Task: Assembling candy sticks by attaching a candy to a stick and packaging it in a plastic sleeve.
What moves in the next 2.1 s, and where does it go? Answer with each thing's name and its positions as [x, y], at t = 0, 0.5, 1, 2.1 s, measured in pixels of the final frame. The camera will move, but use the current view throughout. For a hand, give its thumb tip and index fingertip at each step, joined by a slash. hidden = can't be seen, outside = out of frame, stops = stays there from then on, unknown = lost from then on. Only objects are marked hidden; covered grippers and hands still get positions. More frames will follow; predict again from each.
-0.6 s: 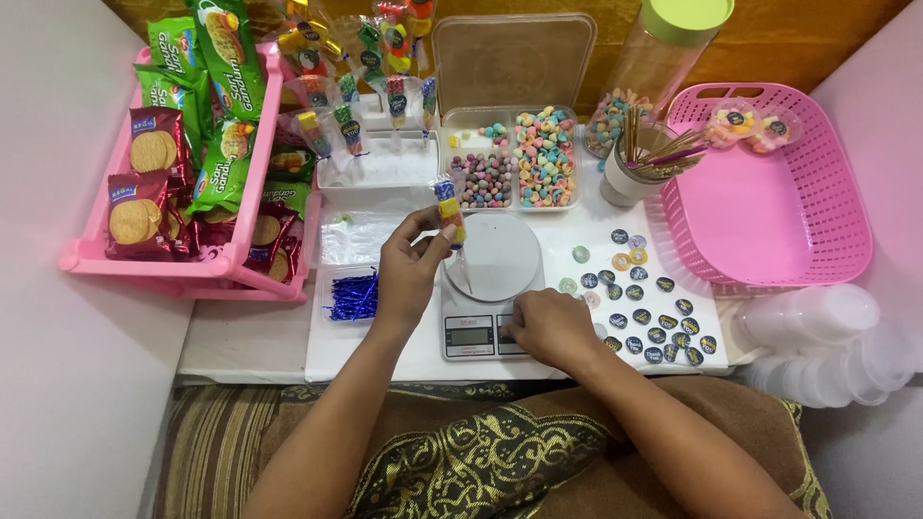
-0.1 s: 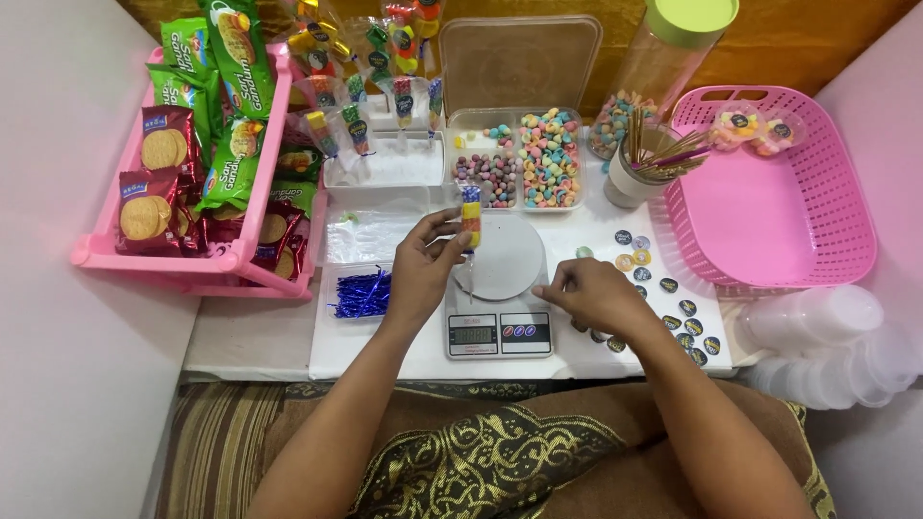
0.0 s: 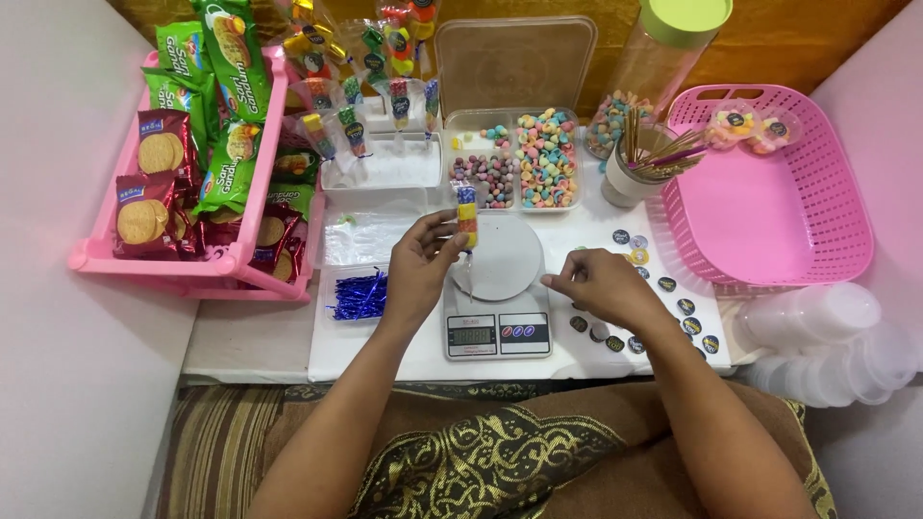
wrapped blue and yellow candy stick: [467, 219] [460, 218] [498, 254] [493, 249]
left hand: [467, 235]/[455, 210] [461, 231]/[451, 209] [491, 268]/[484, 243] [417, 224]/[424, 212]
right hand: [549, 284]/[562, 292] [573, 265]/[584, 275] [621, 242]/[616, 237] [503, 329]/[549, 342]

